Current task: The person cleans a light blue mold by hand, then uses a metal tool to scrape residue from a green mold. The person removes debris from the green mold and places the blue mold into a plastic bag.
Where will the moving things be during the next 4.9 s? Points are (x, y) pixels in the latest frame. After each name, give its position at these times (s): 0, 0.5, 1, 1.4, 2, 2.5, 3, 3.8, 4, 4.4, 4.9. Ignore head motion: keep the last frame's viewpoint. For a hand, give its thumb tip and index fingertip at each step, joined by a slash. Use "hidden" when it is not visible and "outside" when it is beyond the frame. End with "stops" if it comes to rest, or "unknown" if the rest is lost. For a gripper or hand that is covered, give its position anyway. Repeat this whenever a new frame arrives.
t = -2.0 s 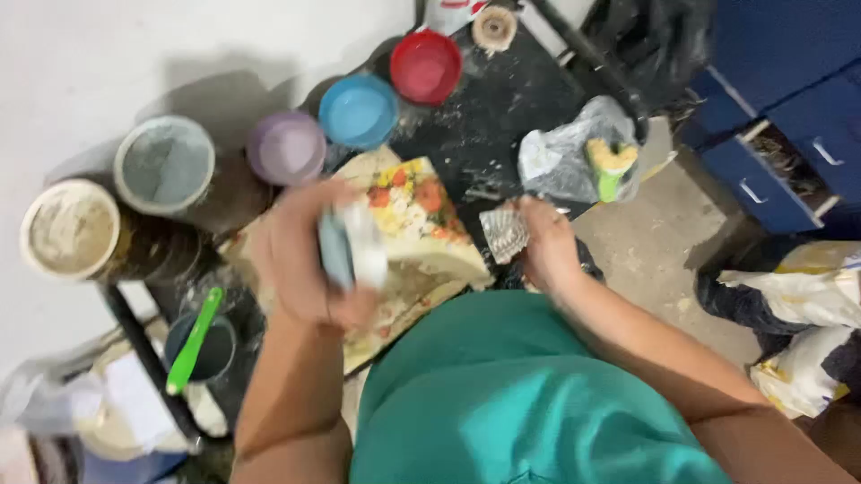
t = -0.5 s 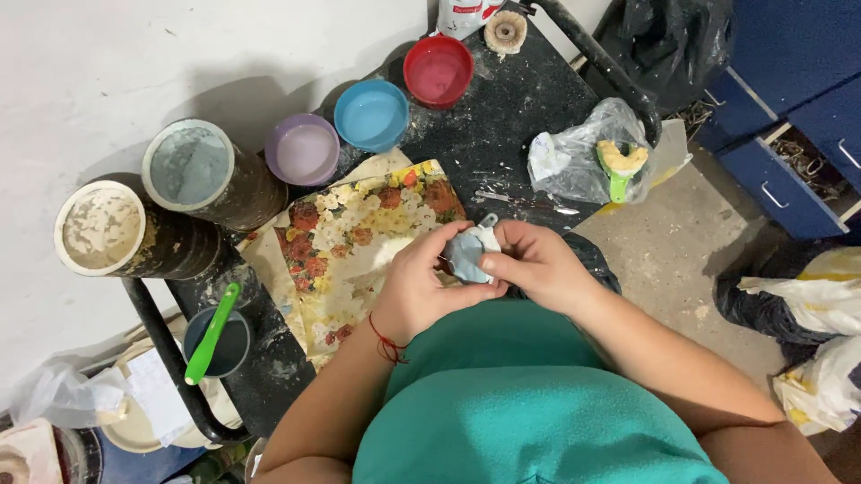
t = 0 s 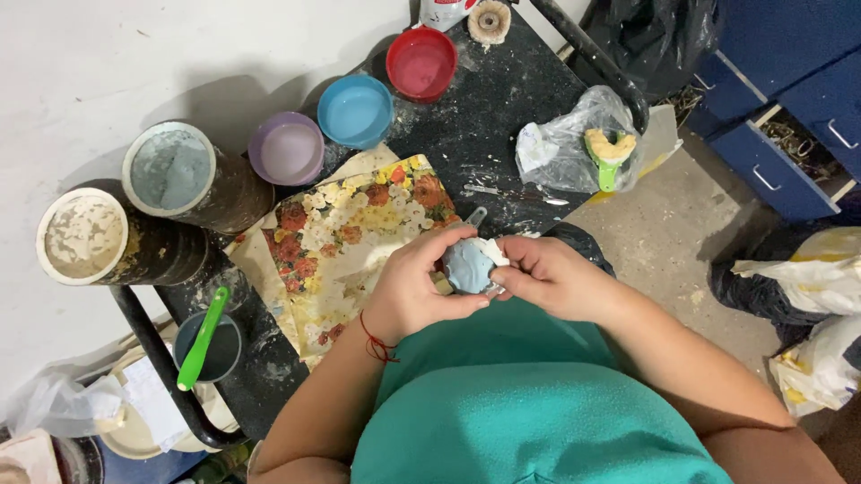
light blue dental cast: (468, 265) (457, 259) (469, 238) (508, 259) (560, 271) (575, 279) (559, 288) (575, 250) (566, 233) (566, 235) (559, 269)
white dental impression: (495, 255) (517, 267) (587, 277) (643, 301) (620, 305) (603, 307) stops
left hand: (489, 304)/(474, 229) (439, 262)/(478, 233) (436, 230)/(490, 211) (511, 262)/(517, 238) (560, 278)/(562, 249) (576, 284)/(581, 257) (556, 293)/(570, 276) (578, 252)/(572, 224) (569, 237)/(563, 219) (566, 239)/(568, 209) (567, 261)/(571, 249)
right hand: (491, 272)/(486, 270) (533, 254)/(517, 260) (606, 272)/(588, 270) (652, 303)/(650, 302) (610, 274)/(584, 288) (575, 299)/(598, 317) (576, 321)/(582, 341) (598, 268)/(584, 263) (579, 286)/(587, 244) (588, 263)/(577, 244) (568, 261)/(579, 249)

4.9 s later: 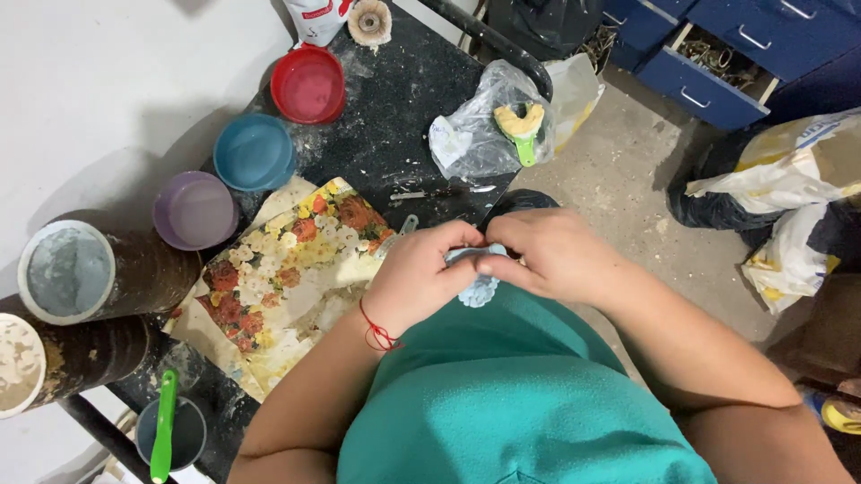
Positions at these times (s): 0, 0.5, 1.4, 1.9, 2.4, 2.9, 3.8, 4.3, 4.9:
light blue dental cast: (476, 273) (462, 250) (471, 282) (456, 272) (470, 263) (480, 254) (469, 244) (473, 244) (384, 148)
left hand: (482, 263)/(484, 248) (490, 277)/(450, 196) (493, 306)/(488, 238) (488, 306)/(465, 223) (493, 309)/(461, 224) (496, 294)/(478, 223) (477, 264)/(464, 229) (482, 267)/(470, 245) (385, 154)/(361, 144)
right hand: (478, 265)/(491, 247) (512, 218)/(498, 269) (484, 275)/(507, 305) (529, 248)/(538, 265) (535, 250)/(523, 229) (505, 266)/(505, 229) (500, 239)/(499, 229) (497, 222)/(511, 233) (522, 161)/(532, 170)

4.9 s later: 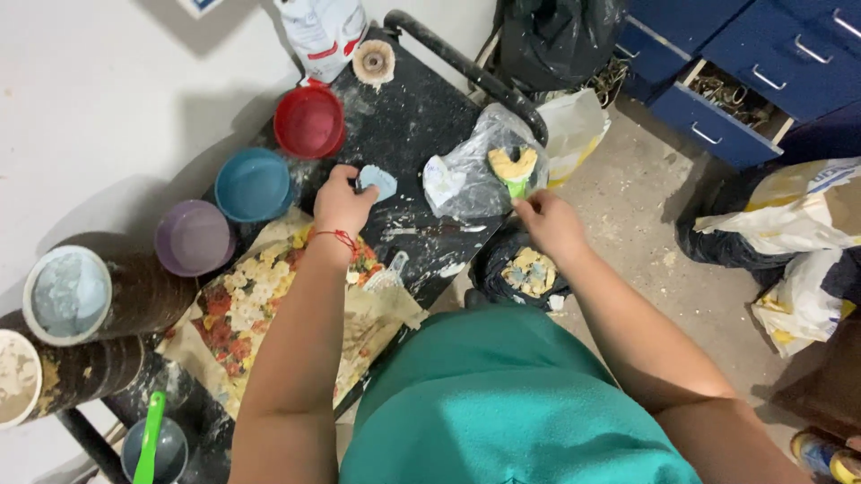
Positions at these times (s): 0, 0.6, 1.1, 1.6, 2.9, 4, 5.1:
green impression tray with yellow cast: (513, 169) (511, 154) (511, 160) (418, 229) (376, 302) (375, 314) (366, 302)
left hand: (377, 188)/(355, 177) (470, 214)/(477, 190) (466, 204)/(456, 176) (441, 247)/(402, 194) (396, 339)/(350, 266) (388, 337)/(357, 283) (384, 325)/(346, 278)
right hand: (511, 202)/(522, 210) (526, 176)/(531, 192) (536, 175)/(537, 184) (452, 230)/(456, 234) (392, 272)/(376, 265) (387, 293)/(365, 280) (382, 288)/(366, 268)

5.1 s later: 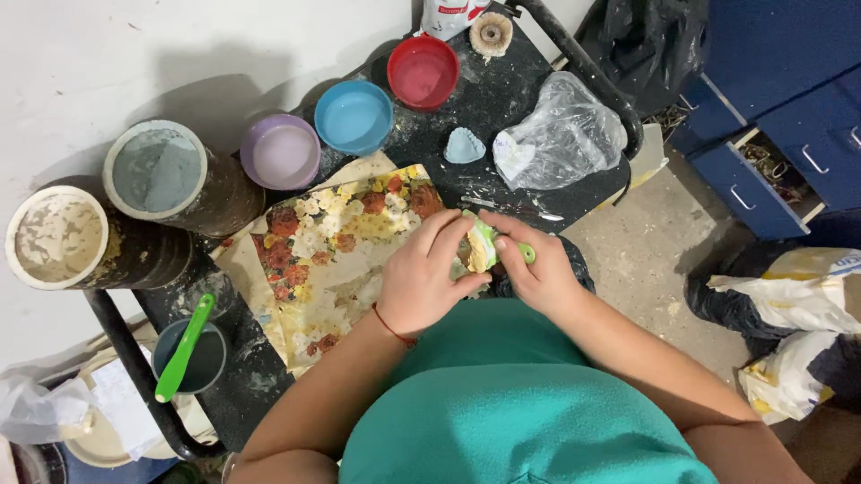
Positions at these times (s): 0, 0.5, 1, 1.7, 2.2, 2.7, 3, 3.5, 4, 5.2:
green impression tray with yellow cast: (482, 246) (478, 243) (479, 247) (476, 246) (471, 247) (469, 246) (466, 245) (462, 243) (456, 228) (456, 246)
left hand: (484, 275)/(470, 217) (488, 276)/(458, 209) (492, 279)/(459, 226) (485, 275)/(452, 228) (484, 278)/(447, 230) (483, 276)/(445, 232) (482, 273)/(444, 232) (481, 271)/(441, 229) (478, 258)/(448, 208) (458, 284)/(428, 194)
right hand: (498, 237)/(483, 215) (500, 240)/(484, 215) (503, 248)/(489, 225) (497, 245)/(479, 227) (492, 244)/(477, 229) (490, 234)/(478, 225) (486, 244)/(469, 231) (485, 234)/(469, 225) (470, 240)/(465, 221) (471, 293)/(469, 282)

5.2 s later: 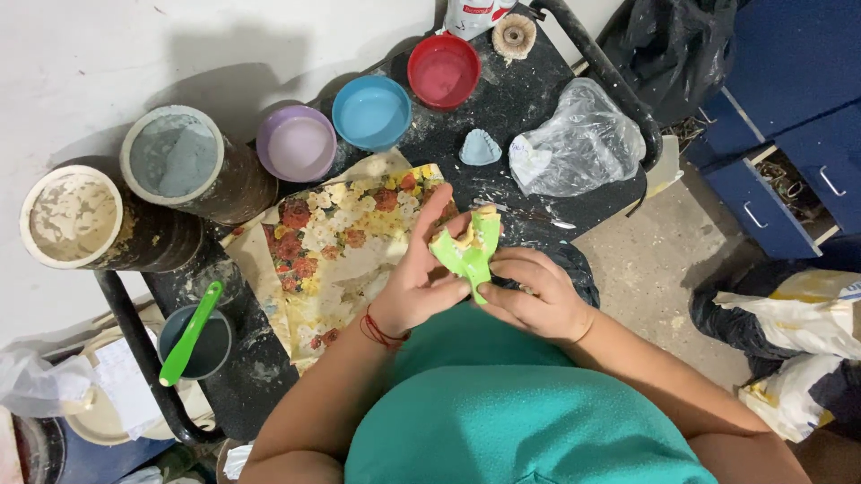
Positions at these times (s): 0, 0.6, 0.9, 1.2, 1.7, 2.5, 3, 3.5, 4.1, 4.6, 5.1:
green impression tray with yellow cast: (468, 249) (491, 260) (507, 262) (526, 261) (566, 266) (492, 264) (462, 283) (458, 279) (469, 275) (472, 279) (485, 300)
double-ended metal knife tool: (525, 215) (525, 215) (525, 215) (525, 215) (525, 215) (525, 215) (530, 225) (644, 254) (618, 320) (584, 306) (569, 268)
left hand: (467, 287)/(443, 194) (485, 290)/(477, 201) (515, 290)/(512, 201) (545, 288)/(534, 209) (575, 286)/(591, 218) (503, 288)/(484, 238) (487, 316)/(465, 251) (483, 305)/(458, 254) (489, 304)/(471, 257) (498, 310)/(483, 268) (496, 334)/(489, 288)
right hand: (480, 296)/(479, 286) (490, 270)/(496, 232) (511, 259)/(524, 236) (549, 231)/(544, 237) (588, 245)/(592, 274) (545, 227)/(536, 205) (543, 232)/(539, 223) (585, 264)/(594, 244) (545, 314)/(558, 302) (530, 310)/(531, 308) (543, 297)/(541, 281)

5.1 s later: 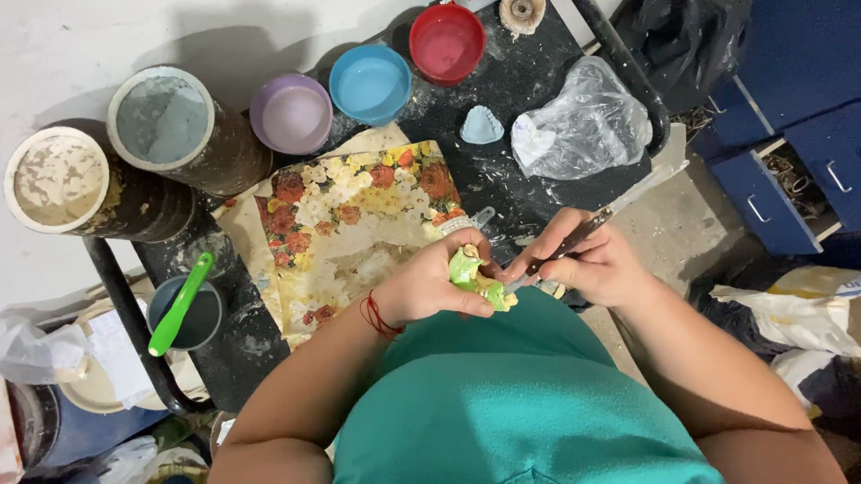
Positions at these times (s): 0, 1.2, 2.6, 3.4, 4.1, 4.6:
green impression tray with yellow cast: (479, 278) (466, 222) (493, 235) (497, 254) (500, 225) (484, 231)
double-ended metal knife tool: (565, 246) (535, 197) stops
left hand: (488, 313)/(483, 266) (449, 229)/(462, 193) (502, 266)/(475, 196) (498, 284)/(484, 227) (493, 250)/(465, 230) (495, 262)/(466, 208)
right hand: (537, 275)/(537, 258) (533, 208)/(528, 185) (514, 225)/(500, 203) (514, 239)/(492, 227) (526, 213)/(504, 206) (507, 243)/(492, 221)

